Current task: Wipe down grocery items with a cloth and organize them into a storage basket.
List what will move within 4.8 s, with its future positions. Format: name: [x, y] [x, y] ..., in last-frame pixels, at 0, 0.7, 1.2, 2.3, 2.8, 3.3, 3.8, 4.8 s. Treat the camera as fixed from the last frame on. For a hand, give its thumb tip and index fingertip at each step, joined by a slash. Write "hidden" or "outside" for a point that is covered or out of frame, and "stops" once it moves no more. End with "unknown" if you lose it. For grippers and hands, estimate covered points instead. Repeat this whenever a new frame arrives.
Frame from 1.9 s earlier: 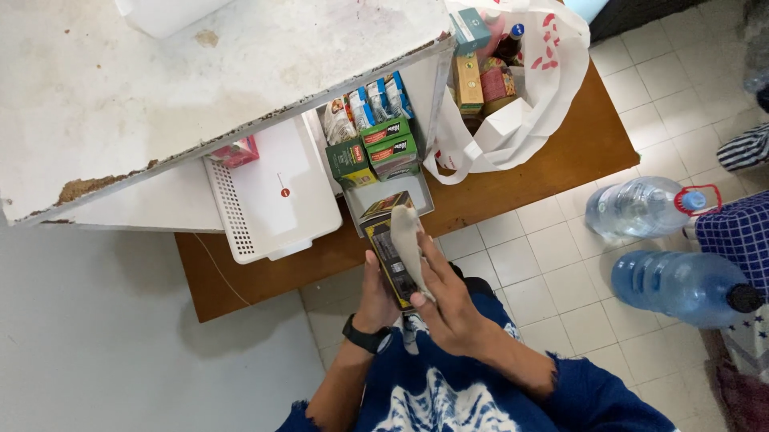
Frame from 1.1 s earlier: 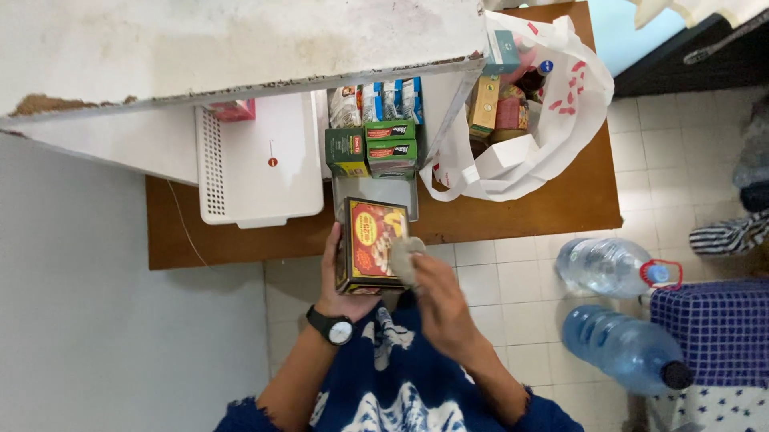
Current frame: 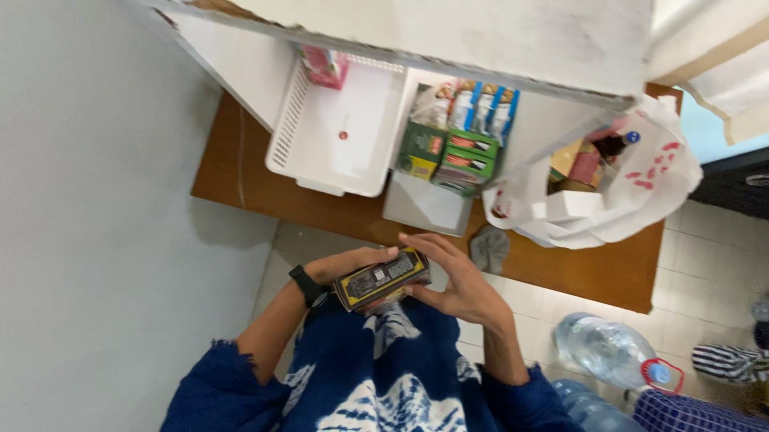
black and red printed box: [383, 281] [341, 153] [352, 137] [366, 139] [366, 137] [363, 134] [374, 110] [374, 110]
white perforated plastic basket: [338, 130] [346, 142] [338, 165] [341, 177] [341, 178] [342, 179] [350, 167] [337, 139]
left hand: [391, 249]/[402, 269] [308, 179]/[317, 177] [293, 209]/[298, 205] [290, 217]/[294, 218] [290, 218]/[294, 219] [288, 217]/[293, 216] [296, 201]/[303, 196] [295, 185]/[299, 175]
right hand: [406, 293]/[400, 238] [329, 166]/[346, 133] [344, 146]/[357, 116] [356, 151]/[341, 109] [356, 149]/[340, 108] [350, 143]/[336, 101] [325, 177]/[327, 138] [351, 194]/[353, 172]

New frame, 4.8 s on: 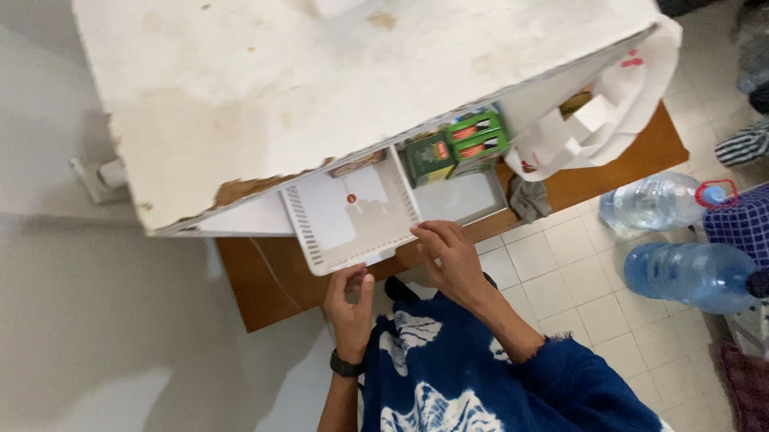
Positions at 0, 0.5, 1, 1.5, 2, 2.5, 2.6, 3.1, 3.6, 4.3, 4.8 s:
grey cloth: [529, 198] [529, 198] hidden hidden hidden [534, 199] [549, 211] [538, 258] [546, 263] [533, 255] [539, 238]
plain white box: [591, 118] [591, 118] [603, 109] [658, 78] [600, 178] [503, 255] [501, 257] [511, 295] [513, 302] [510, 291] [502, 276]
left hand: [367, 275]/[362, 264] [582, 187]/[577, 177] [622, 112]/[606, 77] [680, 97]/[624, 58] [628, 179]/[580, 165] [520, 260]/[486, 248] [518, 263]/[483, 250] [537, 304]/[502, 269] [543, 320]/[504, 288] [536, 304]/[497, 270] [528, 288]/[487, 266]
right hand: [421, 250]/[413, 232] [641, 151]/[636, 132] [617, 115]/[597, 89] [694, 92]/[684, 52] [649, 160]/[637, 157] [543, 217]/[543, 203] [555, 220]/[556, 213] [557, 294]/[559, 283] [574, 286]/[561, 269] [562, 291]/[548, 268] [555, 262]/[541, 247]

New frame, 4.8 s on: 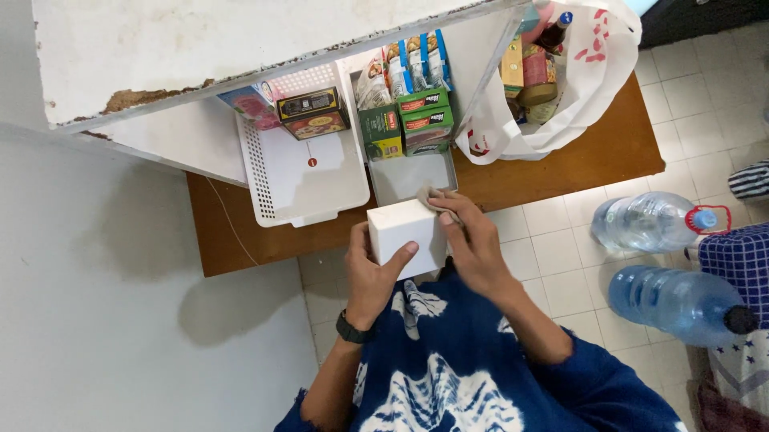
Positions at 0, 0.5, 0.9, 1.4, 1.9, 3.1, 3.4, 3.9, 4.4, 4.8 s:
grey cloth: [440, 202] [414, 215] [430, 215] [428, 204] [435, 204] [408, 230] [438, 207] [434, 212] [416, 237] [414, 236]
plain white box: [406, 239] [420, 261] [405, 241] [399, 233] [385, 223] [392, 211] [407, 236] [414, 248] [389, 244] [383, 240]
left hand: [417, 248]/[390, 225] [422, 262]/[410, 225] [406, 245]/[384, 216] [405, 239]/[382, 206] [380, 226]/[362, 211] [355, 216]/[405, 207] [364, 225]/[390, 208] [375, 227]/[374, 203] [367, 237]/[371, 199] [365, 231]/[361, 196]
right hand: [440, 223]/[429, 206] [419, 238]/[407, 212] [431, 225]/[430, 196] [425, 218]/[423, 191] [432, 217]/[426, 198] [411, 275]/[384, 256] [447, 225]/[433, 207] [447, 240]/[423, 235] [425, 266]/[410, 255] [426, 264]/[408, 261]

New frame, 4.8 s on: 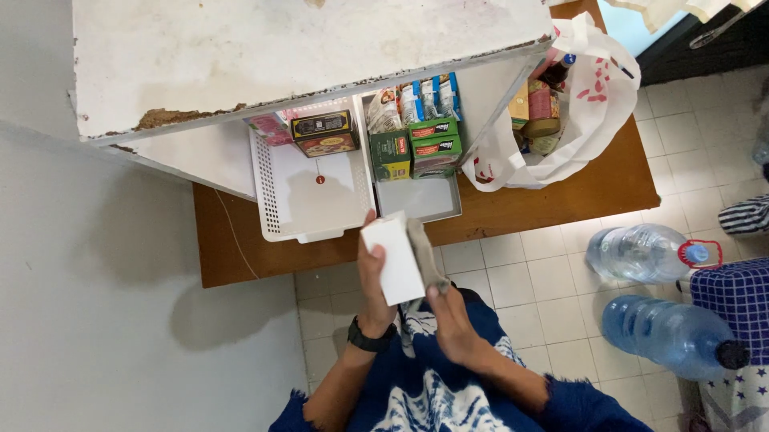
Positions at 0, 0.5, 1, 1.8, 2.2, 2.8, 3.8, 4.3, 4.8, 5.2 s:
grey cloth: [424, 254] [438, 251] [469, 221] [462, 236] [464, 229] [514, 211] [490, 199] [477, 204] stops
white perforated plastic basket: [312, 175] [312, 175] [312, 175] [312, 175] [312, 175] [312, 175] [312, 175] [312, 175] [312, 175] [309, 192]
plain white box: [394, 258] [412, 243] [433, 271] [415, 229] [428, 242] [447, 242] [431, 238] [405, 229] [311, 196] [300, 160]
left hand: [378, 249]/[372, 213] [391, 242]/[390, 229] [419, 253]/[418, 242] [394, 222]/[411, 220] [408, 223]/[431, 219] [432, 225]/[431, 225] [408, 230]/[413, 227] [403, 249]/[382, 223] [262, 238]/[240, 229] [268, 228]/[271, 219]
right hand: [436, 283]/[417, 279] [408, 292]/[444, 242] [476, 230]/[451, 237] [470, 259]/[460, 253] [485, 257]/[472, 232] [516, 226]/[508, 212] [491, 215]/[490, 186] [439, 233]/[441, 193] [319, 212]/[321, 176] [312, 174]/[311, 146]

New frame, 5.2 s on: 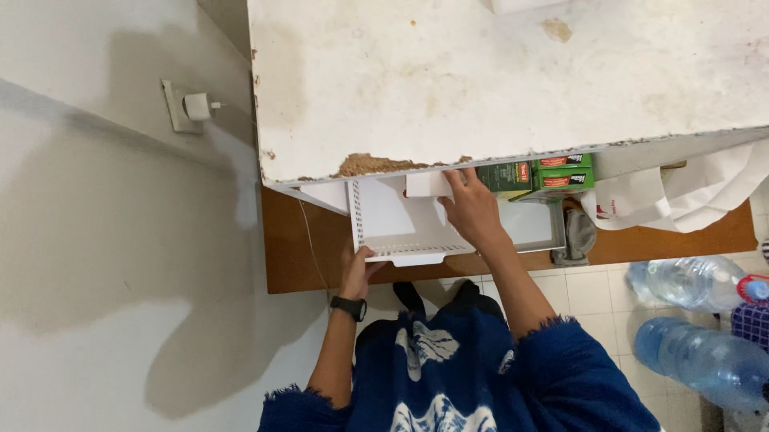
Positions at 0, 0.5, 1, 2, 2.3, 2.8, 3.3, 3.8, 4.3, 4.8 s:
white perforated plastic basket: [411, 210] [413, 223] [412, 231] [413, 232] [411, 232] [410, 223] [411, 213] [451, 205] stops
plain white box: [429, 185] [434, 194] [436, 207] [423, 202] [423, 201] [431, 174] stops
white shopping bag with red print: [673, 192] [673, 192] [673, 192] [673, 192] [673, 192] [673, 192] [673, 192] [673, 192] [693, 116] [673, 123]
left hand: [369, 247]/[365, 234] [373, 268]/[368, 249] [372, 280]/[365, 257] [371, 280]/[369, 264] [370, 281]/[367, 262] [368, 264]/[367, 249] [370, 250]/[353, 235] [596, 248]/[599, 235] [720, 214]/[730, 165] [718, 75]/[716, 42]
right hand: [440, 201]/[444, 171] [434, 226]/[442, 218] [421, 231]/[435, 225] [406, 226]/[420, 214] [404, 225]/[421, 213] [418, 236]/[428, 226] [451, 256]/[451, 244] [681, 252]/[682, 235] [738, 210]/[734, 194] [752, 68]/[747, 36]

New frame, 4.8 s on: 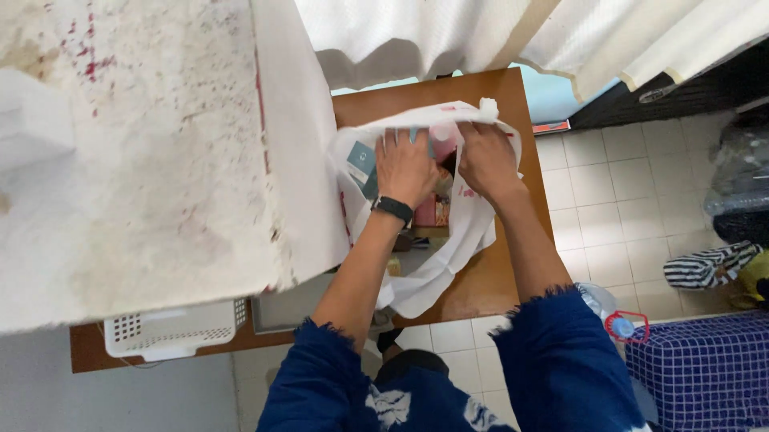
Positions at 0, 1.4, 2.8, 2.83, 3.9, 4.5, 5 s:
grey cloth: hidden hidden outside outside outside outside [226, 424]
pink bottle with white cap: [442, 139] [365, 331] outside outside outside outside [171, 403]
white shopping bag with red print: [427, 198] [440, 211] stops
left hand: [430, 159]/[423, 124] [385, 366]/[360, 301] outside/[216, 417] outside/[220, 424] outside outside/[214, 425] outside/[168, 385]
right hand: [469, 148]/[456, 115] [423, 362]/[438, 345] outside outside outside outside outside

